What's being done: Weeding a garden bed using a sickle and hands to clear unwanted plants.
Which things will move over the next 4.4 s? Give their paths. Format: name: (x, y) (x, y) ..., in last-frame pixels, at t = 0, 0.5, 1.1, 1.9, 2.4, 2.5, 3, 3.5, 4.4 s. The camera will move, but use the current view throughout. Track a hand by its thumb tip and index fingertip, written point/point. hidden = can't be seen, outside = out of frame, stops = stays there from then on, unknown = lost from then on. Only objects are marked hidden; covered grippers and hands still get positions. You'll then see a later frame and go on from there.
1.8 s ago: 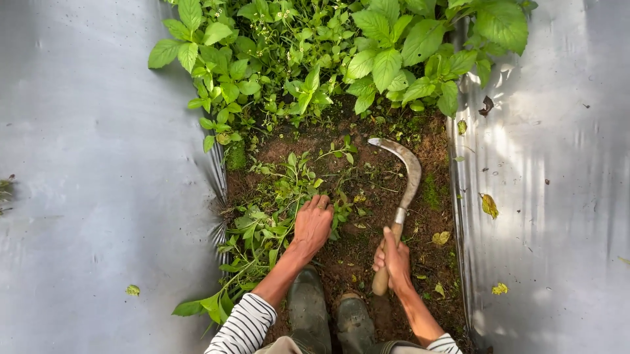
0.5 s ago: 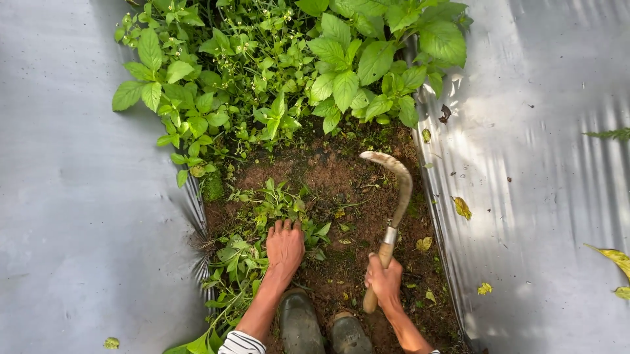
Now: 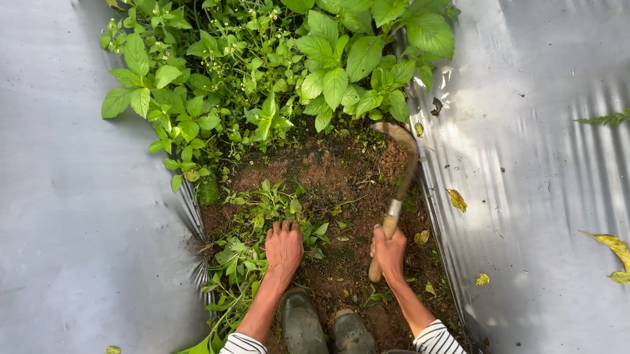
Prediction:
curved sickle with wooden handle: (398, 200) (410, 210) (391, 217) (398, 208) (377, 193) (381, 205) (372, 182) (369, 192) (377, 203)
right hand: (376, 230)/(375, 234) (383, 239)/(382, 243) (370, 251)/(370, 254) (377, 236)/(375, 246) (359, 224)/(358, 230) (359, 237)/(358, 244) (349, 212)/(347, 218) (346, 221)/(345, 228) (359, 237)/(359, 240)

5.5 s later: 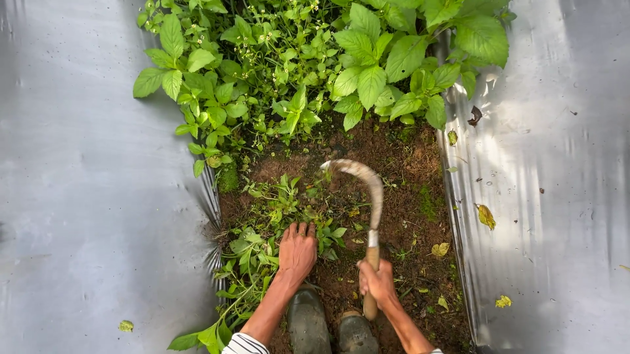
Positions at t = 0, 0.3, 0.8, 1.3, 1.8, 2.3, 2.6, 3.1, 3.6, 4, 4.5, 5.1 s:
curved sickle with wooden handle: (374, 231) (355, 237) (335, 231) (388, 213) (366, 229) (378, 220) (363, 230) (362, 226) (366, 211) (369, 204) (363, 197) (378, 181)
left hand: (313, 238)/(309, 222) (305, 233)/(310, 222) (308, 225)/(314, 210) (317, 221)/(314, 213) (317, 228)/(309, 209) (293, 241)/(302, 217) (327, 237)/(318, 203) (321, 238)/(314, 217) (328, 220)/(313, 193) (323, 239)/(306, 213) (321, 246)/(306, 218) (322, 246)/(306, 220)
right hand: (360, 265)/(360, 271) (351, 275)/(354, 276) (333, 261)/(338, 266) (368, 248)/(375, 249) (372, 265)/(374, 270) (377, 258)/(379, 261) (368, 260)/(372, 269) (370, 243)/(373, 271) (375, 234)/(372, 252) (375, 224)/(367, 244) (370, 214)/(365, 239) (377, 200)/(366, 221)

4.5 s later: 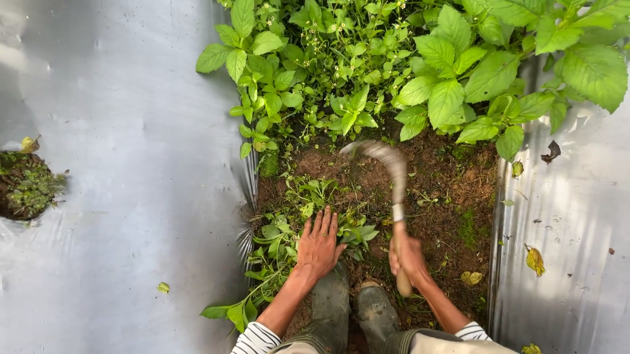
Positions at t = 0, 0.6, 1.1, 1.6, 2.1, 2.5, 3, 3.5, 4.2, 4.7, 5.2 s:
curved sickle with wooden handle: (398, 207) (417, 195) (420, 189) (387, 202) (412, 182) (410, 173) (423, 171) (421, 168) (436, 170) (404, 193) (433, 163)
right hand: (402, 226)/(390, 248) (412, 214)/(395, 231) (415, 209)/(399, 227) (389, 224)/(386, 244) (403, 202)/(391, 221) (398, 193)/(387, 209) (415, 189)/(405, 210) (413, 188)/(399, 206) (418, 193)/(408, 205) (398, 215)/(389, 234) (418, 183)/(403, 198)

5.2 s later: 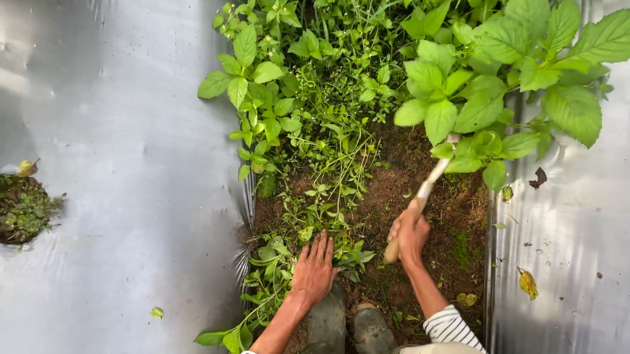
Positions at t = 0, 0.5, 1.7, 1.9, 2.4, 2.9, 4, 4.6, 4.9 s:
curved sickle with wooden handle: (427, 186) (392, 201) (397, 182) (376, 198) (388, 183) (369, 184) (362, 177) (365, 167) (362, 168)
right hand: (413, 205)/(398, 220) (391, 218)/(382, 242) (390, 205)/(380, 223) (379, 214)/(377, 240) (384, 206)/(378, 224) (371, 203)/(371, 225) (363, 194)/(361, 216) (364, 186)/(363, 206) (362, 187)/(360, 206)

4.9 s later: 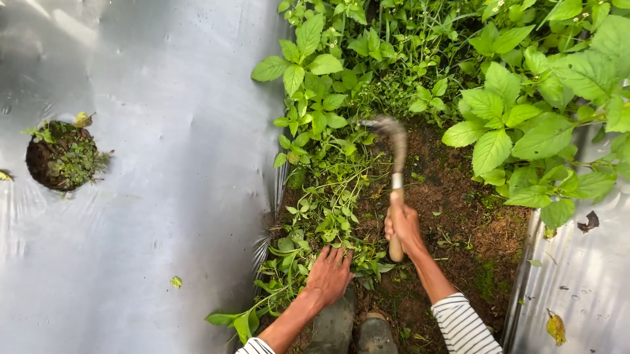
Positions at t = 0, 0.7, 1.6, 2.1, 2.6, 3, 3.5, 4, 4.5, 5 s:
curved sickle with wooden handle: (398, 177) (401, 178) (410, 173) (424, 180) (445, 180) (423, 183) (453, 180) (412, 187) (433, 172) (439, 167)
right hand: (394, 197)/(388, 215) (397, 198)/(394, 219) (401, 195)/(398, 213) (414, 201)/(408, 220) (427, 197)/(415, 211) (413, 208)/(403, 222) (433, 198)/(418, 212) (409, 213)/(402, 231) (420, 194)/(410, 214) (426, 188)/(413, 205)

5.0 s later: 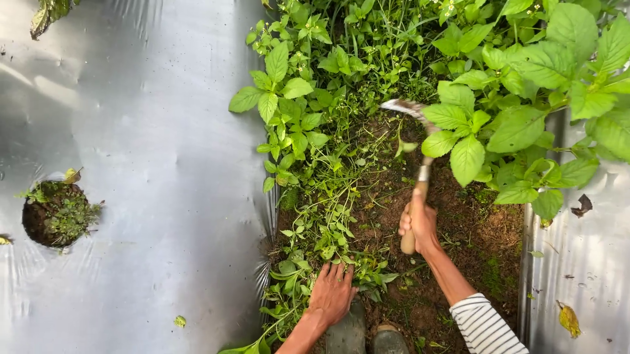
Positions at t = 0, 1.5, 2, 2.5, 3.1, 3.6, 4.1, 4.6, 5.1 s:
curved sickle with wooden handle: (425, 169) (406, 171) (389, 179) (383, 174) (390, 159) (372, 253) (433, 201) (388, 224) (390, 205)
pile of cut green weeds: (325, 257) (326, 255) (325, 256) (324, 257) (324, 257) (314, 249) (324, 260) (323, 267) (322, 269)
left hand: (359, 288)/(352, 264) (360, 287)/(352, 264) (359, 288)/(352, 265) (359, 289)/(351, 266) (359, 289)/(352, 265) (359, 262)/(362, 233) (333, 238)/(327, 210) (325, 260)/(314, 235) (329, 252)/(315, 213)
right hand: (416, 192)/(406, 210) (399, 195)/(395, 214) (390, 204)/(392, 221) (385, 199)/(390, 218) (387, 181)/(388, 201) (380, 282)/(387, 296) (422, 225)/(412, 242) (397, 250)/(401, 268) (393, 227)/(391, 250)

